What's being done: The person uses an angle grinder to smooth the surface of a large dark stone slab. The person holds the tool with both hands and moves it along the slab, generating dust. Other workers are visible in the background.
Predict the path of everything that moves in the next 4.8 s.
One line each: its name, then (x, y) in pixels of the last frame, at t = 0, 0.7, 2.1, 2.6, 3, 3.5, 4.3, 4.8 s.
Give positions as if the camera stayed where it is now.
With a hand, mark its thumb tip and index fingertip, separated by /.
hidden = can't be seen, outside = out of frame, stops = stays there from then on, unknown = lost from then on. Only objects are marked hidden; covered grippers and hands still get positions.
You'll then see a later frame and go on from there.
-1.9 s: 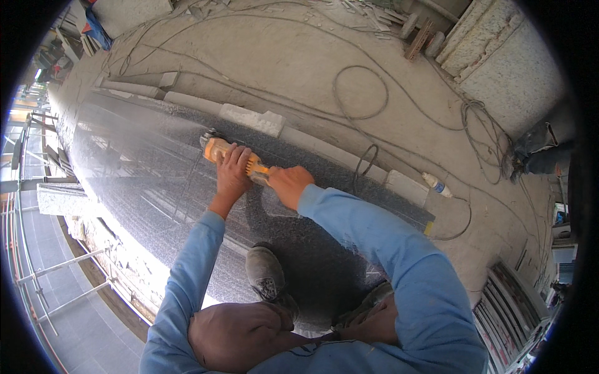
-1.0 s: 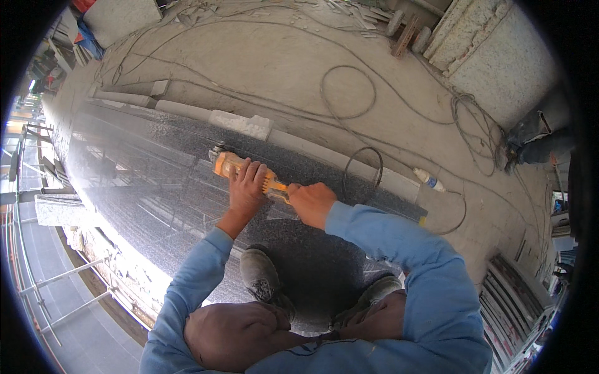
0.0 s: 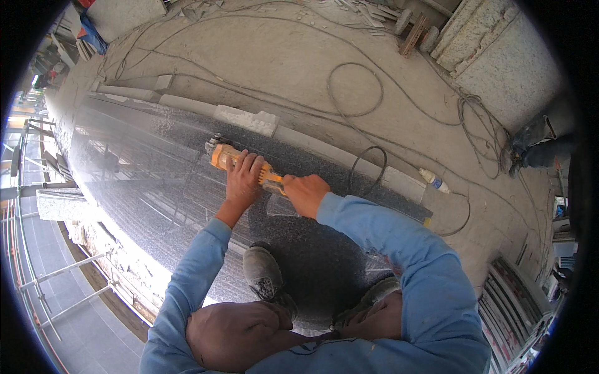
orange angle grinder: (243, 165) (237, 161) (257, 172) (245, 168) (235, 164) (231, 162) (255, 173) (243, 166)
left hand: (259, 181)/(261, 157) (253, 177)/(254, 153) (273, 189)/(276, 165) (255, 181)/(258, 159) (246, 177)/(247, 155) (240, 172)/(241, 152) (262, 184)/(268, 164) (254, 182)/(258, 159)
right hand: (296, 195)/(293, 185) (284, 188)/(285, 182) (311, 206)/(308, 194) (291, 199)/(289, 189) (275, 191)/(276, 184) (268, 190)/(269, 183) (302, 206)/(299, 195) (286, 196)/(285, 187)

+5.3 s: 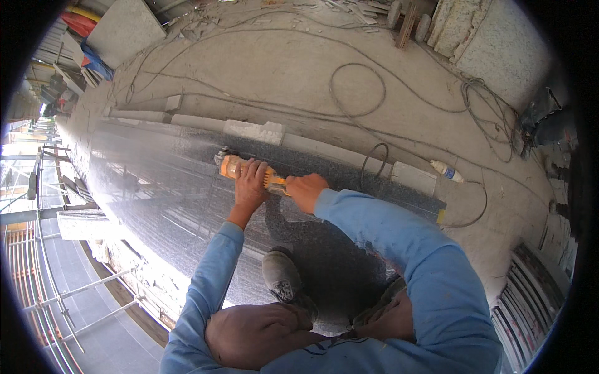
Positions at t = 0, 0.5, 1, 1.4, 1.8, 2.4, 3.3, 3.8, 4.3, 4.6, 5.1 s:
orange angle grinder: (250, 173) (257, 175) (272, 180) (266, 177) (259, 175) (247, 170) (269, 180) (262, 177) (255, 174) (250, 173) (263, 178)
left hand: (265, 187)/(265, 163) (273, 189)/(273, 165) (288, 196)/(290, 170) (284, 189)/(283, 168) (276, 186)/(276, 166) (265, 186)/(264, 161) (290, 195)/(289, 170) (281, 188)/(280, 167) (273, 186)/(272, 165) (267, 187)/(267, 163) (284, 193)/(283, 168)
right hand: (296, 194)/(294, 186) (306, 199)/(305, 192) (329, 209)/(326, 196) (321, 203)/(318, 192) (312, 198)/(309, 190) (295, 192)/(291, 184) (331, 210)/(327, 199) (320, 201)/(315, 191) (308, 197)/(306, 189) (299, 195)/(299, 187) (322, 205)/(318, 194)

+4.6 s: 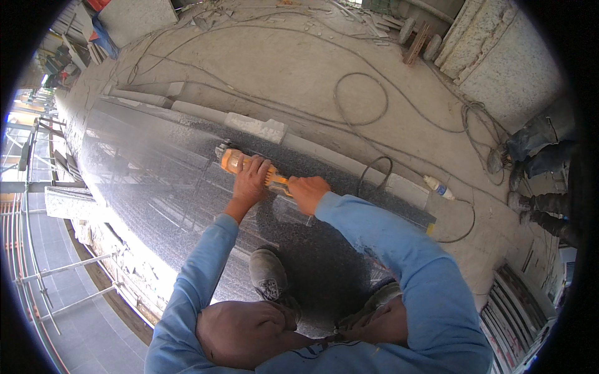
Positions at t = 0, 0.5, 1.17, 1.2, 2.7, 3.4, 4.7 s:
orange angle grinder: (252, 169) (264, 176) (273, 183) (272, 183) (277, 181) (265, 176) (279, 184)
left hand: (266, 186)/(269, 161) (282, 193)/(285, 169) (295, 197)/(296, 176) (293, 195)/(295, 176) (298, 196)/(299, 173) (287, 192)/(287, 167) (297, 201)/(301, 179)
right hand: (298, 196)/(298, 189) (319, 209)/(317, 197) (335, 215)/(332, 204) (334, 214)/(330, 203) (333, 211)/(331, 201) (318, 203)/(317, 193) (331, 216)/(332, 203)

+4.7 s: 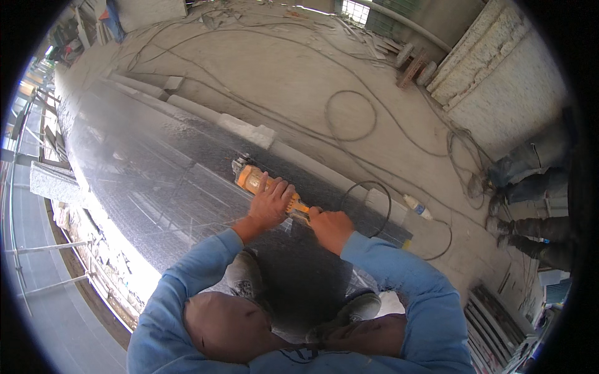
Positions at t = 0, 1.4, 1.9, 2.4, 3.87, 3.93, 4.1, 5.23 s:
orange angle grinder: (270, 190) (247, 177) (243, 172) (270, 190) (245, 177) (243, 175) (242, 173) (264, 184)
left hand: (285, 207)/(291, 187) (263, 191)/(268, 174) (256, 192)/(262, 168) (283, 206)/(290, 187) (259, 195)/(265, 174) (256, 195)/(263, 173) (255, 192)/(262, 170) (278, 200)/(285, 181)
right hand: (317, 225)/(318, 213) (292, 205)/(293, 199) (283, 201)/(283, 193) (315, 225)/(316, 215) (288, 207)/(287, 200) (284, 205)/(284, 199) (281, 203)/(282, 197) (310, 218)/(308, 208)

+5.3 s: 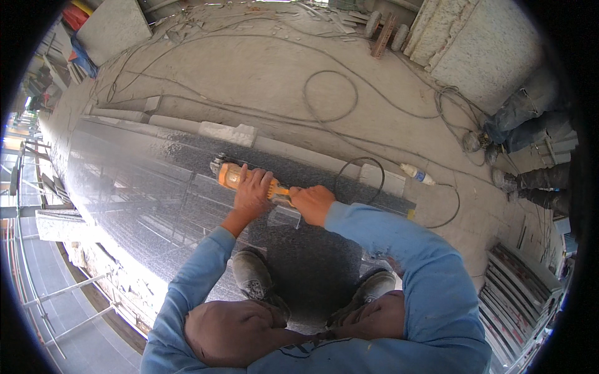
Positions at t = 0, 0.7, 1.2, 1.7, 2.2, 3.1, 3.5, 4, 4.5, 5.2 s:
orange angle grinder: (252, 182) (235, 177) (255, 184) (262, 186) (253, 183) (240, 179) (263, 188) (257, 185) (250, 182) (238, 178)
left hand: (269, 194)/(271, 175) (250, 190)/(254, 169) (272, 199)/(276, 177) (279, 201)/(283, 178) (269, 197)/(273, 175) (256, 193)/(260, 171) (279, 204)/(285, 181) (274, 199)/(278, 177) (267, 197)/(271, 175) (252, 193)/(258, 170)
right hand: (303, 205)/(299, 196) (281, 198)/(277, 189) (307, 210)/(303, 199) (317, 215)/(311, 202) (306, 208)/(300, 197) (287, 202)/(283, 192) (318, 218)/(312, 204) (310, 212)/(306, 201) (302, 207)/(297, 196) (281, 199)/(280, 193)

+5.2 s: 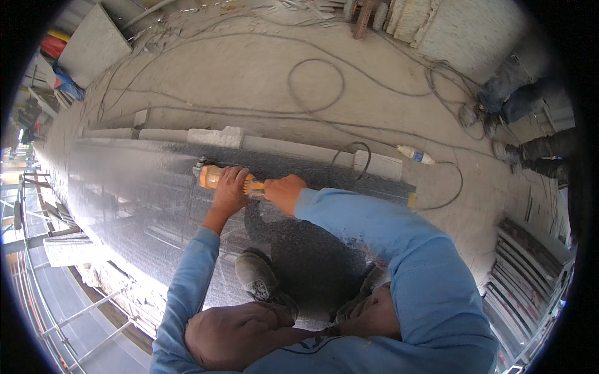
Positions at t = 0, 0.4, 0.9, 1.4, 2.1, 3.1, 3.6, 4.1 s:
orange angle grinder: (229, 181) (238, 185) (258, 189) (246, 185) (235, 183) (258, 190) (249, 187) (241, 185)
left hand: (246, 194)/(248, 171) (255, 197)/(257, 175) (276, 203)/(279, 179) (266, 201)/(266, 176) (252, 195)/(255, 172) (276, 205)/(278, 179) (268, 202)/(270, 177) (260, 199)/(260, 174)
right hand: (275, 197)/(273, 191) (291, 204)/(285, 193) (317, 214)/(309, 199) (302, 207)/(296, 196) (286, 201)/(281, 191) (318, 218)/(309, 200) (307, 210)/(301, 198) (297, 205)/(291, 194)

